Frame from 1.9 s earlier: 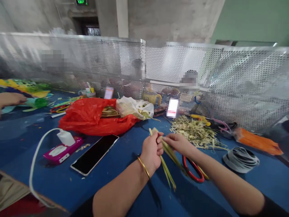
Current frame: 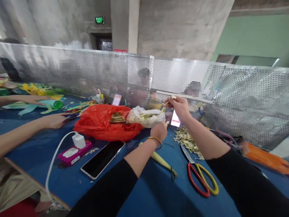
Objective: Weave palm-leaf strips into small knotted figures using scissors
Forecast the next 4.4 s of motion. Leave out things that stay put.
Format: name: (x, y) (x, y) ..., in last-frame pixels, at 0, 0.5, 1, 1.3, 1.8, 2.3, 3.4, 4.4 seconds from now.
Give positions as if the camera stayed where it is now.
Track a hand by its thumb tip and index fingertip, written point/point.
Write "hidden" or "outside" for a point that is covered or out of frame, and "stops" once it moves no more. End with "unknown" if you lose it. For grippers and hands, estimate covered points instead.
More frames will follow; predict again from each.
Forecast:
pale green palm-leaf strips: (165, 125) (160, 128) (156, 131) (157, 112) (192, 188) (187, 186) (165, 157) (171, 155)
long pale palm-leaf strip: (163, 108) (196, 117) (251, 149) (243, 156) (203, 197) (201, 192) (172, 158) (175, 159)
red and yellow scissors: (197, 172) (197, 172) (197, 172) (197, 172) (197, 172) (197, 172) (214, 174) (221, 181)
white plastic bag of leaves: (145, 117) (145, 118) (145, 118) (152, 121) stops
right hand: (168, 97)/(167, 102) (223, 116)/(218, 118) outside/(284, 160) (287, 161)/(274, 159) (230, 169)/(224, 171) (224, 169)/(220, 173) (207, 177)/(203, 165) (209, 175)/(202, 171)

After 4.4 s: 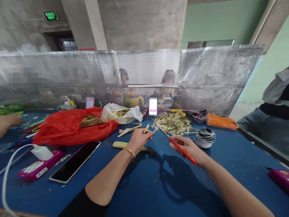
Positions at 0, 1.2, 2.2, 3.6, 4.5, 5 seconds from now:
pale green palm-leaf strips: (141, 139) (154, 163) (161, 165) (159, 170) (175, 128) (155, 146)
long pale palm-leaf strip: (145, 140) (159, 163) (166, 164) hidden hidden hidden
red and yellow scissors: (177, 145) (178, 155) stops
left hand: (154, 133)/(154, 136) (170, 143)/(169, 146) (172, 145)/(176, 153) (175, 148)/(171, 156) (155, 129)/(158, 138) (155, 135)/(158, 136)
right hand: (169, 144)/(168, 144) (174, 135)/(169, 141) (171, 141)/(173, 144) (173, 139)/(177, 144) (201, 126)/(197, 128) (158, 177)/(158, 177)

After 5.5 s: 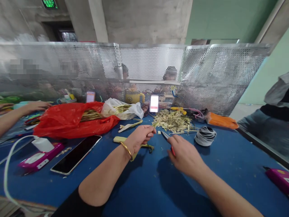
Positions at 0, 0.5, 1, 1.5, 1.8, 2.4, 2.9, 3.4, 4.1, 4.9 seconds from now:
pale green palm-leaf strips: (142, 143) (140, 138) (144, 131) (149, 132) (148, 130) (161, 140) (165, 140) (163, 143) (162, 147) (142, 135)
red and yellow scissors: (172, 146) (176, 146) (180, 140) (180, 143) (182, 139) (175, 156) (178, 157) (178, 157) (178, 157) (177, 154)
tied tapered palm-leaf bundle: (131, 143) (131, 143) (131, 143) (131, 143) (131, 143) (131, 143) (131, 143) (131, 143) (131, 143) (119, 138)
left hand: (157, 128)/(155, 134) (153, 127)/(150, 133) (148, 127)/(148, 135) (151, 131)/(150, 138) (152, 128)/(150, 136) (168, 136)/(164, 145) (171, 139)/(168, 149) (166, 143)/(165, 152) (167, 146)/(164, 154) (148, 137)/(147, 140)
right hand: (169, 150)/(169, 147) (175, 148)/(171, 139) (173, 139)/(173, 141) (170, 140)/(173, 141) (173, 135)/(174, 138) (177, 148)/(175, 150) (177, 133)/(179, 139) (175, 138)/(171, 128) (173, 145)/(169, 151) (181, 160)/(178, 151)

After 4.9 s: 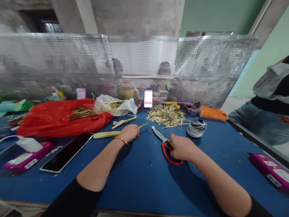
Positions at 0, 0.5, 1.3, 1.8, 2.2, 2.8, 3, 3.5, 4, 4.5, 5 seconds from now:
pale green palm-leaf strips: (135, 130) (140, 142) (155, 146) (147, 150) (140, 144) (137, 144) (137, 143) (138, 145) (136, 145) (144, 152) (144, 148)
red and yellow scissors: (168, 146) (149, 147) (149, 147) (149, 147) (149, 147) (149, 149) (171, 157) (184, 159) (177, 152) (172, 154) (172, 154)
spool of grey-white thread: (196, 128) (196, 128) (196, 128) (185, 135) (194, 132) stops
left hand: (141, 132)/(140, 134) (150, 129)/(150, 133) (163, 135)/(164, 136) (156, 137)/(156, 138) (148, 132)/(148, 133) (145, 130)/(145, 131) (144, 129)/(145, 130) (145, 130)/(146, 131) (148, 131)/(147, 134) (160, 139)/(158, 144) (158, 135)/(156, 141)
right hand: (173, 151)/(171, 144) (186, 136)/(180, 137) (173, 144)/(171, 146) (179, 128)/(192, 125) (192, 129)/(195, 124) (159, 153)/(155, 144) (176, 160)/(171, 148) (181, 146)/(180, 153) (179, 151)/(183, 149) (157, 133)/(157, 135) (155, 139)/(153, 137)

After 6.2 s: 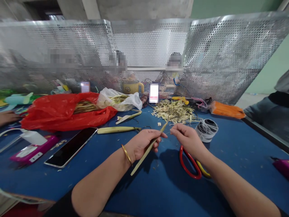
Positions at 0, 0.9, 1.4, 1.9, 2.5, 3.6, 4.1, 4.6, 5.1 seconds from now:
pale green palm-leaf strips: (150, 148) (158, 142) (149, 140) (152, 132) (150, 137) (162, 136) (155, 148) (151, 148) (153, 152)
left hand: (163, 133)/(166, 137) (166, 141)/(168, 151) (157, 143)/(160, 146) (160, 130)/(160, 135) (158, 133)/(160, 137) (169, 136)/(169, 142) (163, 153)/(164, 159) (165, 133)/(165, 136) (164, 137)/(167, 139)
right hand: (171, 129)/(173, 136) (169, 132)/(174, 139) (170, 138)/(170, 144) (165, 141)/(163, 146) (162, 152)/(163, 160) (174, 128)/(176, 133) (166, 141)/(171, 149) (171, 130)/(171, 137) (169, 131)/(170, 139)

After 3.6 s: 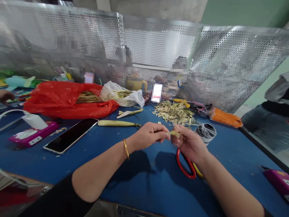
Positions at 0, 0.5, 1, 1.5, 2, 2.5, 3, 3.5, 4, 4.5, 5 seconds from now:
pale green palm-leaf strips: (163, 134) (154, 145) (150, 144) (152, 148) (154, 148) (155, 149) (151, 148) (151, 144) (152, 148) stops
left hand: (170, 135)/(169, 141) (162, 150)/(162, 156) (165, 131)/(165, 135) (164, 135)/(166, 138) (161, 132)/(164, 134) (162, 133)/(166, 133) (163, 135)/(163, 129) (162, 131)/(163, 134) (161, 134)/(162, 136) (160, 134)/(161, 136) (163, 132)/(163, 135)
right hand: (175, 128)/(177, 133) (166, 139)/(170, 147) (172, 129)/(172, 136) (171, 130)/(170, 138) (164, 137)/(162, 139) (160, 138)/(159, 142) (166, 135)/(168, 139) (167, 136)/(168, 133) (167, 137)/(167, 144) (167, 138)/(166, 142) (167, 138)/(168, 144)

